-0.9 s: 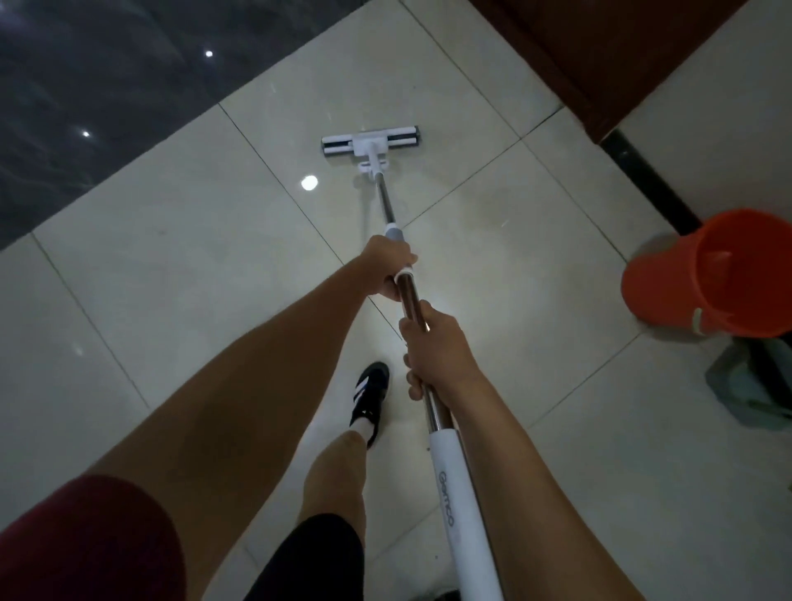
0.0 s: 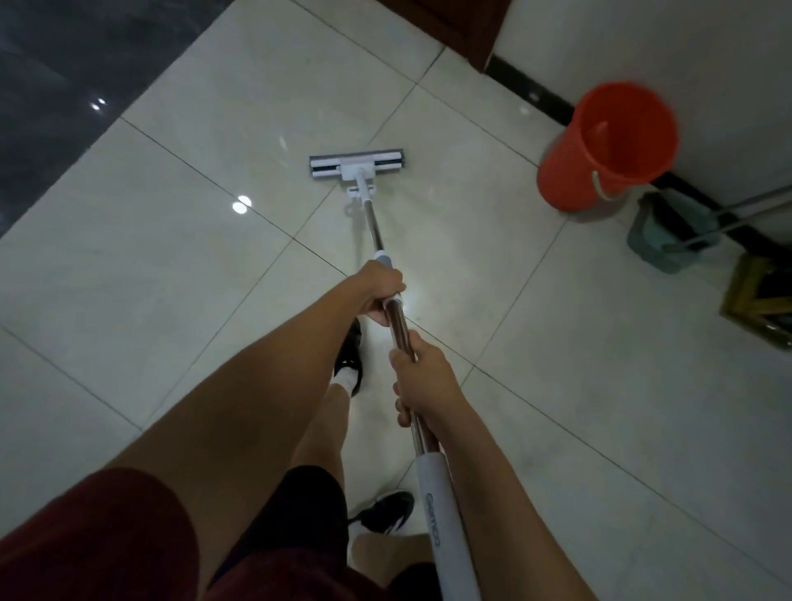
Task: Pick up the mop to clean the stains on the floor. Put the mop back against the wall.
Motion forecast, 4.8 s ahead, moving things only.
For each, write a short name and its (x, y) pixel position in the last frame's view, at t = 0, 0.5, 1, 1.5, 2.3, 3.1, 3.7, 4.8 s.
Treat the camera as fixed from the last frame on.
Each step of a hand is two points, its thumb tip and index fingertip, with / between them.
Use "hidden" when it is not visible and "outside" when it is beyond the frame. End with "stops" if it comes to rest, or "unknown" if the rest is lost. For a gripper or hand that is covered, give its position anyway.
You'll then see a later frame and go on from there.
white flat mop with metal pole: (396, 312) (432, 375) (418, 195) (434, 46) outside outside outside outside
left hand: (402, 286)/(394, 295) (435, 339)/(430, 345) (424, 181)/(417, 188) (436, 49)/(432, 54) outside outside outside outside
right hand: (399, 353)/(391, 350) (440, 422)/(427, 404) (417, 208)/(407, 207) (438, 43)/(429, 41) outside outside outside outside

